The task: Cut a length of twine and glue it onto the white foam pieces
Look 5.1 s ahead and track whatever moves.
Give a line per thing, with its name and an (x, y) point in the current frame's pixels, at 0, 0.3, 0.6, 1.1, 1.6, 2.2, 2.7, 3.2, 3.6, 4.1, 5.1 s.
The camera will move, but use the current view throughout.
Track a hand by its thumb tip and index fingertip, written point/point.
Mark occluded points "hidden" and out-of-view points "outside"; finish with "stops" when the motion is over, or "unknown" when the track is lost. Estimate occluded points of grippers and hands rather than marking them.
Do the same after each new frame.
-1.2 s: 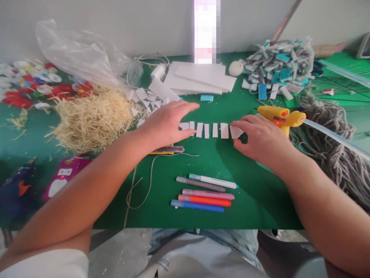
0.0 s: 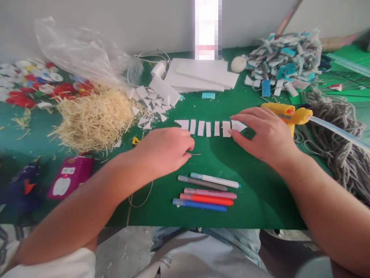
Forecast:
grey twine: (151, 185) (144, 201) (148, 200) (181, 176) (193, 120) (193, 122) (192, 122) (193, 124) (193, 126) stops
left hand: (183, 151)/(184, 153) (187, 151)/(186, 157) (203, 150)/(203, 157) (220, 152)/(218, 139) (187, 121)/(183, 122) (191, 123)/(187, 125) (190, 123)/(185, 126) (187, 122)/(179, 125) (187, 123)/(183, 123) (186, 123)/(184, 123) (183, 125)/(183, 122)
right hand: (231, 128)/(228, 122) (229, 133)/(222, 128) (220, 149)/(212, 145) (231, 132)/(227, 136) (241, 127)/(239, 128) (237, 126)/(233, 130) (242, 126)/(238, 129) (242, 127)/(245, 134) (241, 129)/(243, 135) stops

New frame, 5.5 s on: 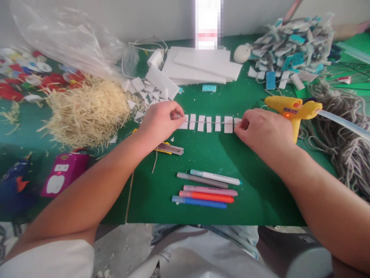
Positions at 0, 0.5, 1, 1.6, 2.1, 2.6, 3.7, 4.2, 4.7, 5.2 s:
grey twine: (190, 122) (190, 121) (190, 121) (190, 120) (191, 122) (210, 147) (187, 172) (201, 147) (225, 134) (216, 134)
yellow utility knife: (164, 148) (164, 148) (164, 148) (164, 148) (164, 148) (164, 148) (157, 145) (158, 117) (185, 149) (186, 154)
left hand: (182, 120)/(181, 117) (180, 119)/(180, 118) (180, 118)/(179, 119) (182, 122)/(182, 123) (184, 121)/(183, 130) (203, 144)/(202, 153) (150, 147)/(155, 141) (158, 139)/(161, 115) (179, 156)/(176, 157) (183, 159)/(181, 160)
right hand: (242, 126)/(243, 130) (242, 126)/(243, 131) (242, 124)/(243, 130) (243, 124)/(243, 130) (251, 128)/(249, 134) (214, 144)/(212, 143) (213, 173)/(215, 182) (218, 145)/(220, 148) (226, 135)/(226, 138) (225, 137)/(219, 140)

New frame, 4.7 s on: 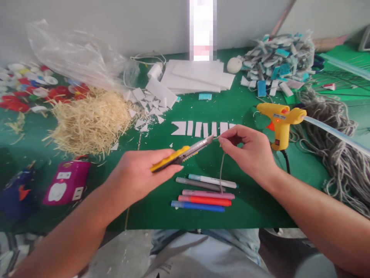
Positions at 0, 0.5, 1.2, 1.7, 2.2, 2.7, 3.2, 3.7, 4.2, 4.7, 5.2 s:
grey twine: (220, 139) (211, 140) (209, 140) (210, 140) (217, 159) (218, 162) (220, 164) (223, 168) (209, 162) (209, 157) (207, 157)
yellow utility knife: (183, 154) (184, 159) (184, 159) (183, 158) (182, 159) (181, 160) (180, 163) (179, 162) (180, 161) (182, 159) (184, 153)
left hand: (177, 161)/(174, 162) (181, 164)/(179, 165) (181, 163)/(181, 159) (181, 163)/(180, 157) (182, 164)/(181, 157) (182, 165)/(180, 159) (181, 167)/(180, 158) (181, 168)/(181, 160) (182, 166)/(182, 158) (182, 165)/(186, 155) (184, 155)/(185, 143)
right hand: (221, 140)/(221, 143) (219, 142)/(214, 145) (216, 144)/(207, 139) (213, 144)/(207, 137) (213, 148)/(203, 145) (214, 148)/(202, 145) (215, 151)/(208, 152) (213, 155)/(214, 157) (207, 157)/(220, 153) (207, 155)/(221, 150) (199, 154)/(218, 154)

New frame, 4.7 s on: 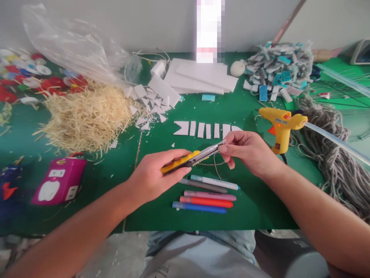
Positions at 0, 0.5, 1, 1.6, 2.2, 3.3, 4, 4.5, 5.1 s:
grey twine: (214, 158) (213, 158) (216, 163) (216, 162) (217, 157) (217, 155) (220, 156) (228, 152) (232, 137)
yellow utility knife: (188, 160) (192, 154) (191, 155) (193, 153) (172, 128) (153, 161) (144, 149) stops
left hand: (186, 165)/(189, 156) (188, 155)/(190, 144) (199, 156)/(187, 145) (197, 155)/(192, 140) (170, 138)/(169, 117) (158, 162)/(160, 158) (214, 156)/(209, 162) (171, 163)/(169, 151) (213, 141)/(212, 141)
right hand: (214, 156)/(226, 152) (207, 156)/(223, 156) (205, 160)/(222, 162) (206, 160)/(223, 159) (216, 142)/(229, 145) (219, 138)/(228, 144) (237, 140)/(241, 146) (244, 133)/(249, 142) (250, 123)/(252, 133)

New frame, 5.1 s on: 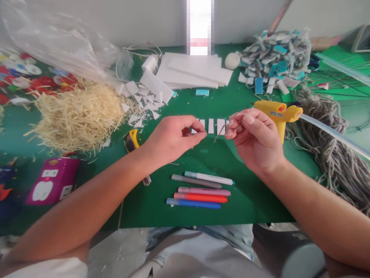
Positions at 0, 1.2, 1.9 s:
grey twine: (220, 130) (226, 124) (224, 112)
left hand: (205, 137)/(204, 137) (224, 131)/(221, 133) (217, 111)/(218, 118)
right hand: (237, 115)/(242, 126) (226, 125)/(230, 129) (268, 151)/(281, 160)

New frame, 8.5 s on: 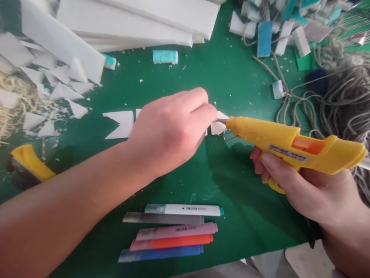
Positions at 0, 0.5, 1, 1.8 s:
left hand: (209, 118)/(201, 127) (210, 120)/(200, 129) (207, 118)/(205, 125) (201, 117)/(223, 95)

